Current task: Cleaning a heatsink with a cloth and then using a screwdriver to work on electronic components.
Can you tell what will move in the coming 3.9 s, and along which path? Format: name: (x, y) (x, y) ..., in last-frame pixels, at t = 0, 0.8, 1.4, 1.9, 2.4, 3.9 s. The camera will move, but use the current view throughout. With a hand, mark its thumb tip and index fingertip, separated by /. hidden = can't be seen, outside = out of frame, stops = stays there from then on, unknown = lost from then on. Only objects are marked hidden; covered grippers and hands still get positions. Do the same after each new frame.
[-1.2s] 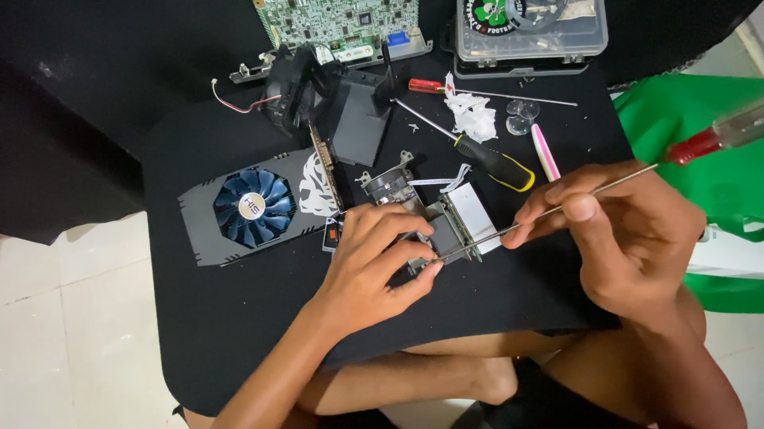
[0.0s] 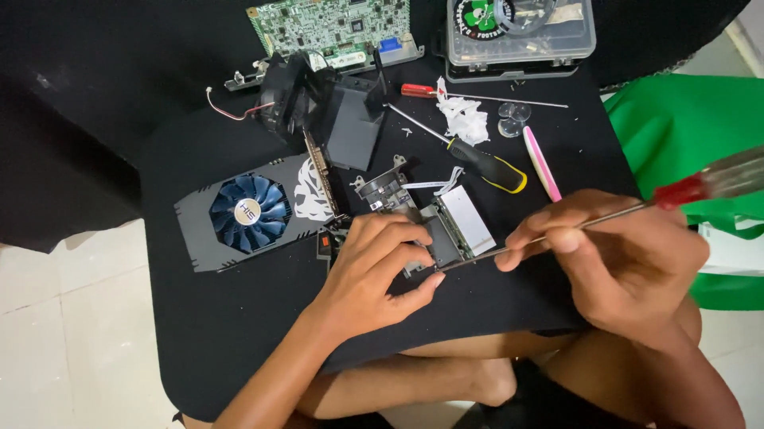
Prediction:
long screwdriver with clear and red handle: (645, 206) (632, 169) (631, 181) (529, 242) (525, 219) (488, 207)
left hand: (440, 274)/(425, 264) (443, 265)/(431, 248) (443, 265)/(434, 252) (443, 266)/(433, 258) (440, 262)/(433, 259) (435, 261)/(446, 261)
right hand: (554, 235)/(560, 230) (551, 201)/(545, 204) (549, 206)/(540, 202) (460, 257)/(459, 261) (472, 267)/(458, 257) (448, 281)/(479, 240)

